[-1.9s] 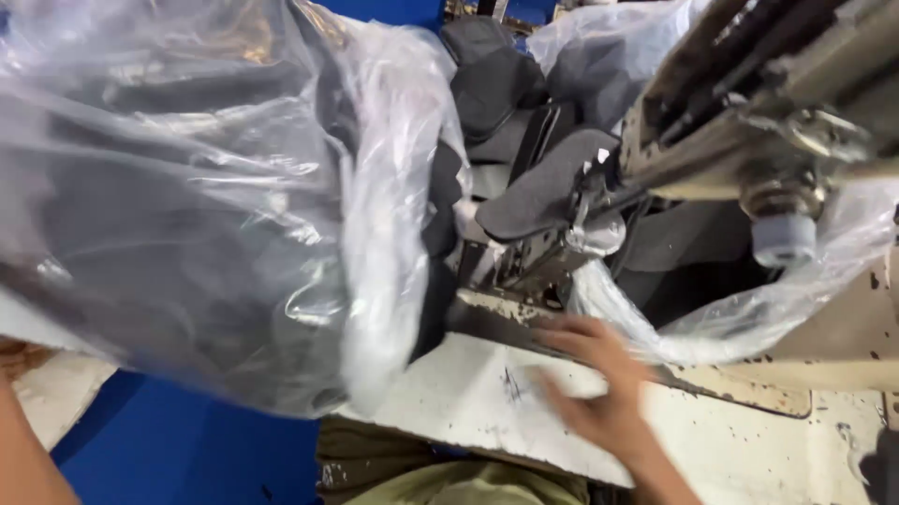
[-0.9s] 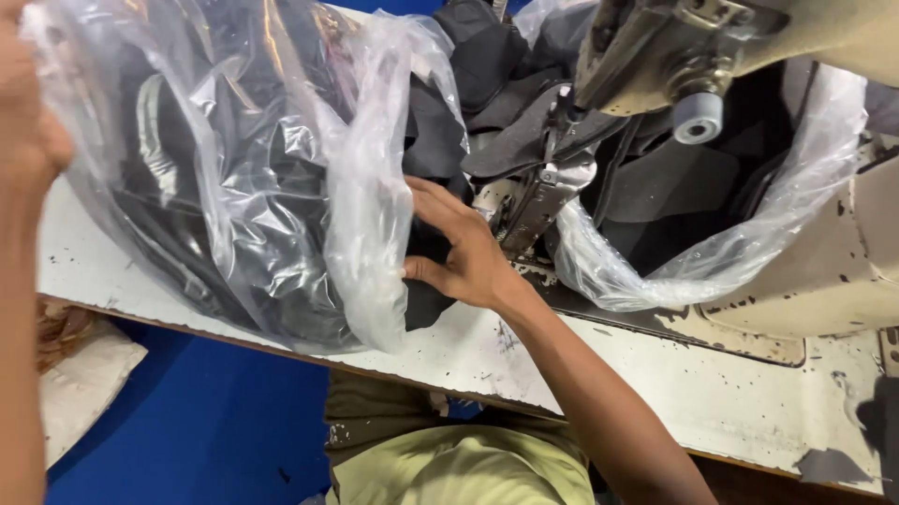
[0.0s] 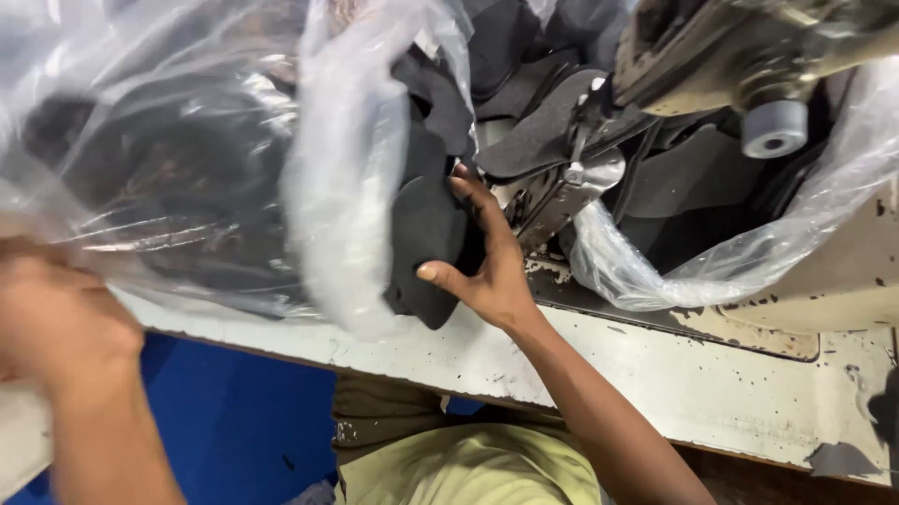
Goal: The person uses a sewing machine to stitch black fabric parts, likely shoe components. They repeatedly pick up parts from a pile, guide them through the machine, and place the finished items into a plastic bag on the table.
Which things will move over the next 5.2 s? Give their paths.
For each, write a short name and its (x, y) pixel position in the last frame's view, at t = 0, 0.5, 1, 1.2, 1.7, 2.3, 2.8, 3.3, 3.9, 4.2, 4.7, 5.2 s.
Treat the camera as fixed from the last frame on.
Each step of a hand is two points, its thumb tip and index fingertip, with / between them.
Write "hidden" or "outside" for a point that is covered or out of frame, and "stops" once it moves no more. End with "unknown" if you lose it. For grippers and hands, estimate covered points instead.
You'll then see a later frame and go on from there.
large clear plastic bag of black fabric pieces: (225, 161) (279, 102) stops
black fabric shoe tongue: (428, 252) (412, 313) (323, 269) (340, 265) (461, 312) (495, 265) (495, 265) (478, 279) (450, 312) (457, 294) (520, 271) (516, 286)
gray foam tongue lining: (681, 175) (681, 175) (681, 175) (681, 175) (681, 175) (721, 180) (618, 304) (578, 321) (495, 296) (487, 297) (524, 335) (499, 333)
left hand: (101, 256)/(96, 238) (190, 344)/(93, 317) (230, 267)/(145, 243) (341, 337)/(316, 321) (450, 309)/(448, 290) (546, 312)/(538, 284) (590, 328)/(564, 257) (467, 317)/(434, 302) (441, 300)/(457, 298) (463, 343)/(462, 295) (484, 383)/(440, 294) (479, 391)/(512, 334)
right hand: (414, 283)/(455, 184) (393, 299)/(420, 224) (340, 296)/(348, 229) (364, 289)/(388, 252) (566, 334)/(575, 300) (699, 236)/(718, 189) (658, 348)/(640, 307) (590, 351)/(584, 335) (491, 334)/(495, 299) (485, 341)/(488, 302) (536, 310)/(547, 297) (547, 320)/(542, 302)

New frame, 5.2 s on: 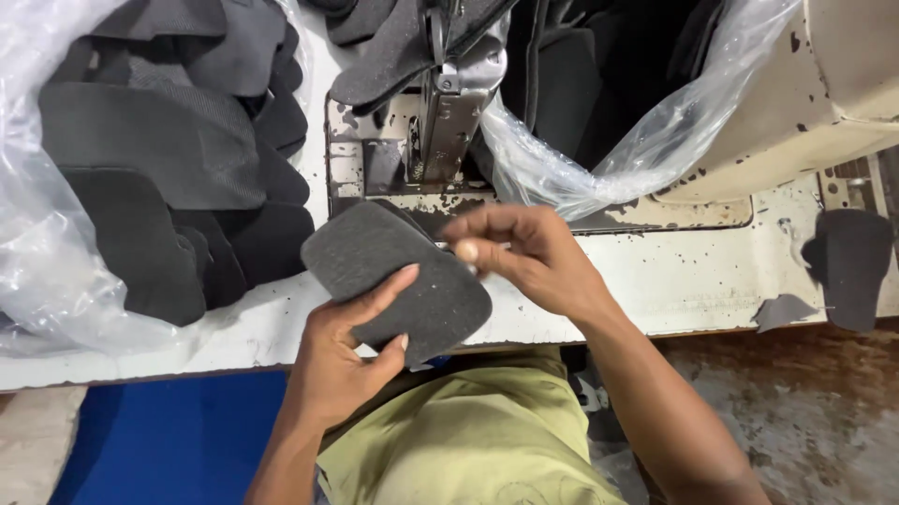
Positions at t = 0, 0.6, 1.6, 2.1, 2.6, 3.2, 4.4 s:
black fabric shoe tongue: (405, 217) (409, 14) outside (464, 47) (433, 118) (399, 194) outside
gray foam tongue lining: (398, 278) (419, 119) (368, 1) (331, 16) outside (357, 127) (374, 17)
left hand: (404, 343)/(423, 273) (450, 183)/(410, 54) (331, 102)/outside (368, 139)/(371, 23) (421, 80)/outside (338, 182)/(301, 128) (351, 23)/(340, 40)
right hand: (455, 249)/(449, 228) (477, 55)/(501, 41) unknown

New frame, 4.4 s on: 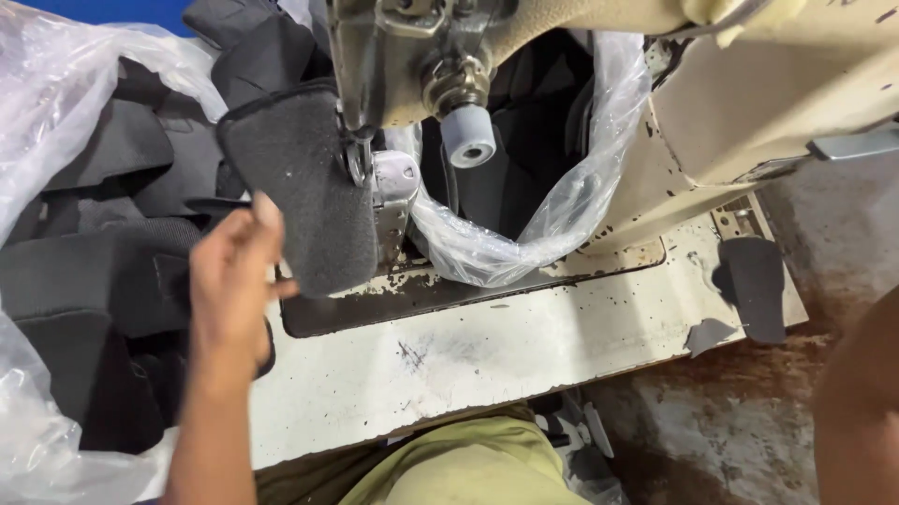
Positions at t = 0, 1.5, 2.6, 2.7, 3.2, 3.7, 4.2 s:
black fabric shoe tongue: (274, 101) (312, 162) hidden hidden hidden hidden hidden
gray foam tongue lining: (306, 189) (304, 236) stops
black fabric shoe tongue: hidden (137, 283) (326, 347) (323, 351) (356, 328) (343, 294) (427, 259)
gray foam tongue lining: hidden (570, 169) (368, 353) (365, 356) (361, 390) (338, 292) (341, 220)
left hand: (288, 196)/(282, 206) (136, 274)/(76, 225) (363, 390)/(360, 356) (370, 404)/(358, 355) (371, 440)/(385, 379) (384, 348)/(365, 280) (358, 284)/(334, 184)

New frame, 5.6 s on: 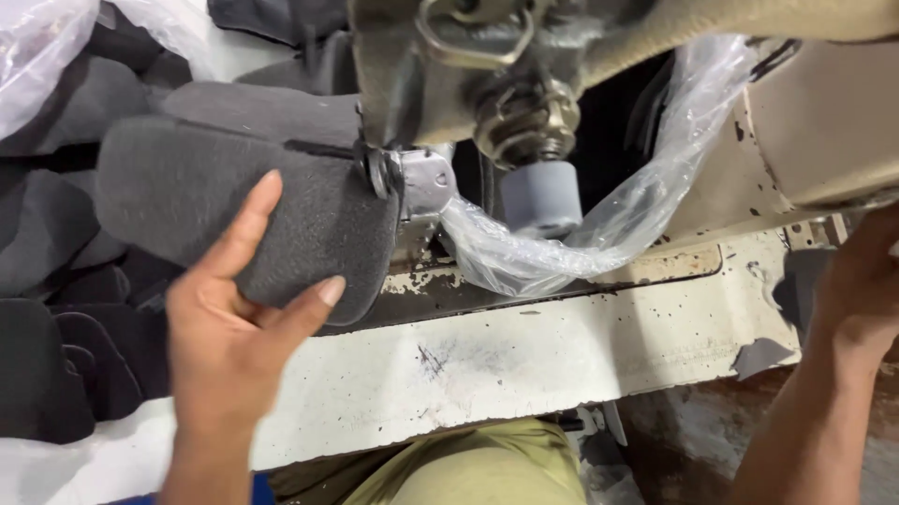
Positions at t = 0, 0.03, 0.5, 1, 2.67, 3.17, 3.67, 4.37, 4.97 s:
black fabric shoe tongue: (309, 149) (308, 148) (305, 151) (302, 154) (300, 87) (334, 88) hidden hidden hidden
gray foam tongue lining: (250, 217) (247, 222) (221, 166) (300, 256) (334, 122) (386, 122) stops
black fabric shoe tongue: (39, 372) (39, 372) (39, 372) (39, 372) (39, 372) (39, 372) outside (403, 314) (349, 330)
gray foam tongue lining: hidden hidden hidden hidden hidden (541, 140) (624, 185) (448, 398) (395, 314)
left hand: (345, 294)/(299, 182) (346, 289)/(293, 180) (351, 206)/(253, 118) (287, 308)/(212, 246) (250, 80)/(281, 42) (308, 217)/(287, 188) (21, 385)/outside (404, 403)/(336, 366) (363, 370)/(365, 329)
right hand: (889, 221)/(870, 214) (890, 218)/(870, 213) (897, 214)/(879, 207) outside/(875, 230) outside/(881, 229) (528, 191)/(553, 174) (615, 213)/(626, 203) (443, 330)/(434, 331) (410, 359)/(401, 301)

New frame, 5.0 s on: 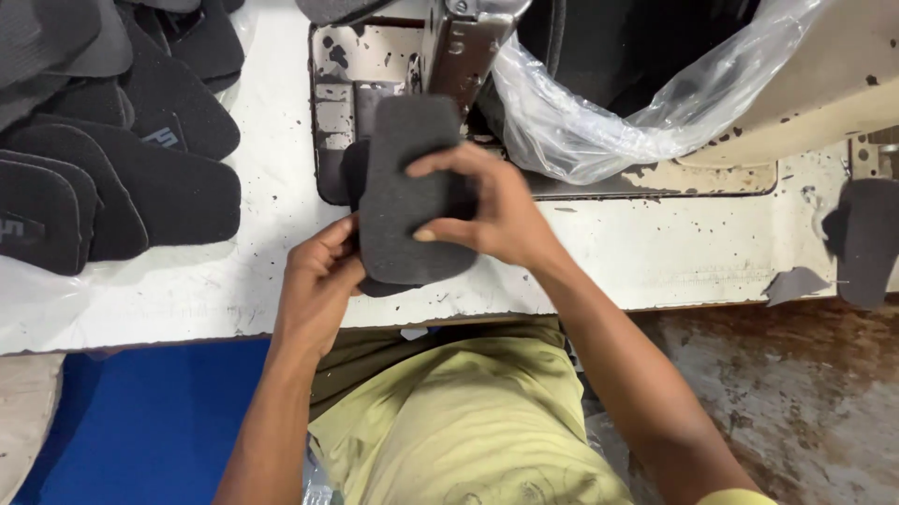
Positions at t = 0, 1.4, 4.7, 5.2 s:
black fabric shoe tongue: (362, 210) (410, 103) (450, 102) (490, 64)
gray foam tongue lining: (417, 189) (418, 189) outside outside
left hand: (373, 253)/(379, 212) (418, 275)/(416, 186) (395, 103)/(369, 39) (432, 62)/outside
right hand: (427, 241)/(425, 175) (479, 188)/(468, 183) unknown

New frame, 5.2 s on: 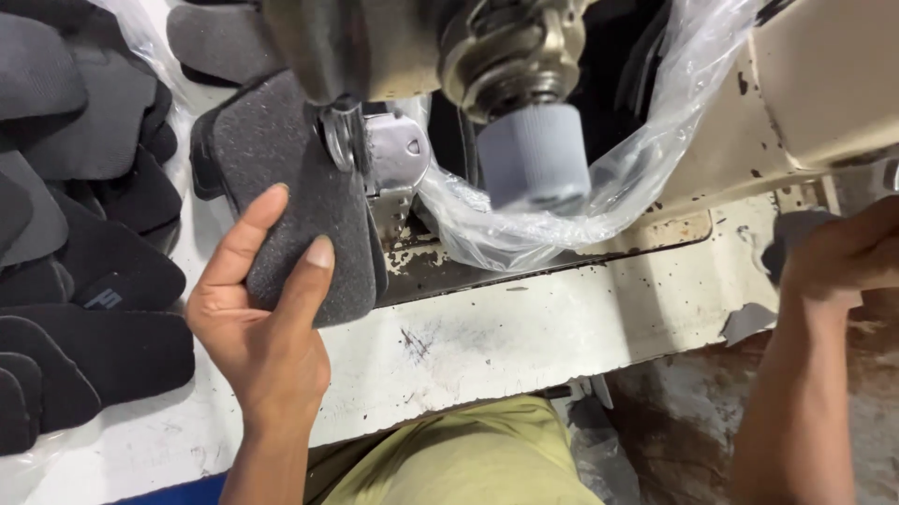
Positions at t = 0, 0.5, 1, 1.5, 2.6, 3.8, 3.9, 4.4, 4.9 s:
black fabric shoe tongue: (377, 252) (254, 85) (260, 120) (264, 149) hidden hidden hidden hidden hidden
gray foam tongue lining: (295, 196) (295, 138) (256, 222) stops
black fabric shoe tongue: hidden hidden hidden outside (205, 314) (396, 415) (383, 427) (341, 307) (329, 327)
gray foam tongue lining: hidden hidden hidden (630, 114) (442, 386) (359, 353) (362, 349) (375, 375) (328, 403)
left hand: (326, 252)/(282, 195) (252, 111)/(219, 73) (301, 224)/(238, 160) outside (134, 401)/(146, 342) (317, 379)/(341, 360) (314, 376)/(338, 355) (367, 424)/(296, 349) (342, 468)/(349, 392)

